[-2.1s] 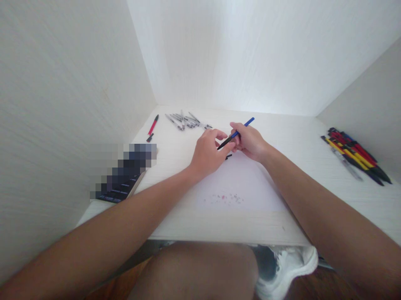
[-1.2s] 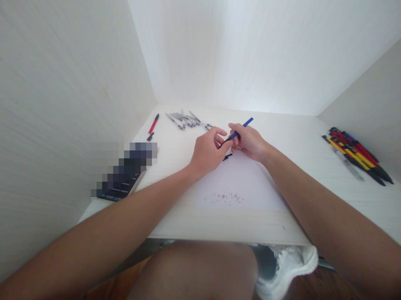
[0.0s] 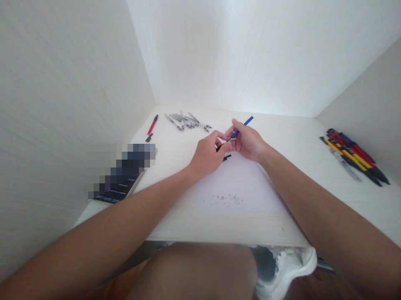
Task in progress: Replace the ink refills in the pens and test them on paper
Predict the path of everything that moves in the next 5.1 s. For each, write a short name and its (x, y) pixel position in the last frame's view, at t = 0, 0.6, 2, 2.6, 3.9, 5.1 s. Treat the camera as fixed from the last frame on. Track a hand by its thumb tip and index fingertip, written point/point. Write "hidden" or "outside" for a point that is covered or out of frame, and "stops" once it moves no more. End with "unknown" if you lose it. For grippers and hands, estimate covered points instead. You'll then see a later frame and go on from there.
blue pen barrel: (242, 127) (253, 122) (236, 133) (246, 133) (253, 150) (253, 150)
black pen grip section: (220, 148) (214, 143) (203, 136) (204, 136) (212, 140) (216, 138)
thin ink refill: (228, 139) (225, 137) (210, 130) (212, 131) (223, 131) (230, 129)
left hand: (228, 143)/(227, 143) (220, 139)/(222, 146) (209, 134)/(211, 138) (209, 134)/(213, 138) (219, 135)/(221, 141) (214, 131)/(220, 139)
right hand: (231, 116)/(229, 134) (247, 105)/(240, 127) (223, 127)/(223, 147) (237, 137)/(249, 143) (228, 130)/(229, 136) (239, 115)/(240, 122)

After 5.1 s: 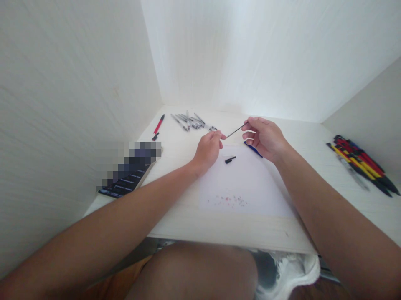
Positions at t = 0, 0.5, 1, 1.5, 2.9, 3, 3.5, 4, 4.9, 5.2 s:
black pen grip section: (222, 139) (218, 142) (218, 142) hidden hidden hidden hidden (214, 136) (202, 134) (203, 135)
thin ink refill: (236, 131) (235, 132) (241, 130) (239, 131) (228, 137) (229, 137) (230, 137) (233, 133) (230, 136) (229, 136)
left hand: (220, 133)/(226, 140) (228, 138)/(228, 145) (228, 136)/(227, 142) (210, 128)/(211, 133) (204, 133)/(203, 133) (204, 133)/(203, 133) (204, 132)/(203, 133) (225, 141)/(222, 139) (210, 130)/(210, 136) (212, 130)/(211, 138)
right hand: (246, 117)/(246, 124) (237, 123)/(240, 129) (229, 135)/(231, 137) (225, 134)/(229, 140) (220, 143)/(220, 145) (220, 143)/(220, 145) (220, 143)/(220, 145) (222, 137)/(224, 140) (221, 140)/(221, 143) (220, 142)/(221, 143)

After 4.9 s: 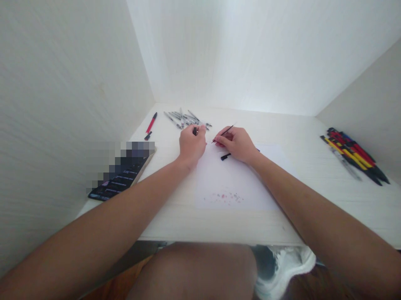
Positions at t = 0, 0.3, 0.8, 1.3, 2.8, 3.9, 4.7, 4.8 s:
black pen grip section: (195, 132) (197, 133) (198, 132) (198, 133) (198, 133) (199, 133) (204, 136) (203, 136)
thin ink refill: (224, 133) (224, 133) (224, 134) (224, 134) (225, 134) (225, 135) (234, 127) (233, 127)
left hand: (204, 127)/(204, 134) (206, 128)/(205, 136) (207, 127)/(208, 135) (208, 127)/(208, 135) (208, 128)/(208, 135) (209, 128)/(209, 136) (211, 135)/(213, 139) (210, 135)/(212, 139)
right hand: (215, 138)/(215, 140) (214, 139)/(216, 140) (214, 140)/(216, 141) (214, 141)/(216, 142) (215, 140)/(217, 141) (216, 140)/(218, 142) (223, 127)/(226, 130) (223, 127)/(225, 130)

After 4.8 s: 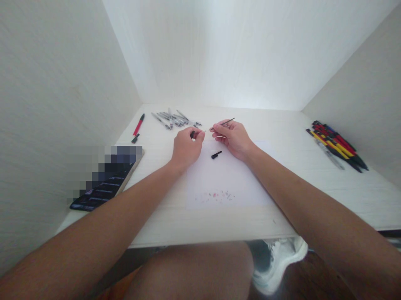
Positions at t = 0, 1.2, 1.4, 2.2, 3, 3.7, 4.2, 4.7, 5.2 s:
black pen grip section: (193, 135) (196, 136) (196, 135) hidden (205, 139) (206, 140) (208, 140) (209, 141) (203, 137)
thin ink refill: (222, 124) (219, 127) (220, 127) (222, 122) (224, 121) (223, 122) (221, 123) (216, 133) (206, 125)
left hand: (200, 134)/(203, 138) (208, 133)/(210, 137) (209, 133)/(210, 136) (198, 127)/(205, 133) (209, 135)/(212, 134) (210, 135)/(215, 137) (212, 136)/(216, 137) (216, 134)/(219, 135) (205, 129)/(210, 128)
right hand: (212, 125)/(215, 128) (213, 120)/(209, 132) (210, 126)/(209, 132) (216, 126)/(221, 117) (218, 125)/(227, 108) (215, 126)/(224, 107) (214, 130)/(220, 110) (211, 128)/(207, 120) (213, 128)/(211, 125)

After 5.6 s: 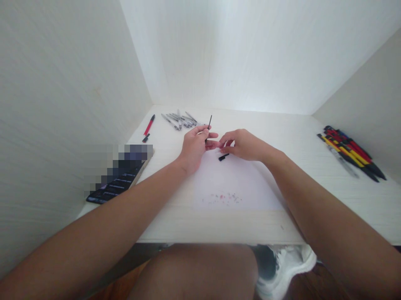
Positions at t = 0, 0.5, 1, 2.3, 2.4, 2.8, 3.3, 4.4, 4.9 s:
thin ink refill: (209, 125) (209, 125) (207, 126) (216, 131) (216, 131) (216, 132) (216, 132) (214, 127) (208, 123)
left hand: (209, 130)/(211, 128) (209, 130)/(210, 128) (206, 133)/(210, 129) (214, 151)/(211, 147) (213, 150)/(211, 147) (211, 150)/(210, 147) (211, 150)/(211, 147) (213, 145)/(210, 143) (214, 142)/(207, 140)
right hand: (223, 149)/(218, 150) (225, 149)/(220, 155) (225, 150)/(217, 152) (223, 150)/(217, 149) (223, 151)/(218, 148) (227, 151)/(221, 148) (228, 152)/(220, 147) (221, 146)/(222, 137) (219, 142)/(223, 132)

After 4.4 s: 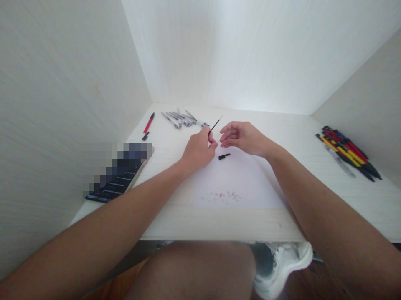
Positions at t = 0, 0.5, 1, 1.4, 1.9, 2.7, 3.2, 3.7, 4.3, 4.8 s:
blue pen barrel: hidden hidden hidden hidden (247, 144) (233, 137) (230, 136) (226, 135) (218, 133) (215, 131)
black pen grip section: (209, 134) (206, 132) (202, 130) (205, 131) (209, 133) (212, 134) (209, 134) (200, 131) (198, 127) (201, 125)
thin ink refill: (214, 126) (209, 122) (204, 120) (207, 122) (213, 125) (215, 126) (211, 124) (199, 122) (198, 116) (204, 116)
left hand: (213, 144)/(210, 142) (214, 141)/(208, 139) (215, 139)/(205, 137) (219, 139)/(208, 139) (217, 143)/(211, 141) (219, 143)/(212, 142) (218, 142)/(211, 141) (214, 138)/(204, 137) (216, 133)/(202, 134) (216, 133)/(204, 133)
right hand: (221, 145)/(222, 135) (219, 141)/(223, 130) (218, 143)/(222, 136) (225, 138)/(225, 137) (256, 137)/(253, 134) (237, 135)/(234, 137) (235, 135)/(231, 137) unknown

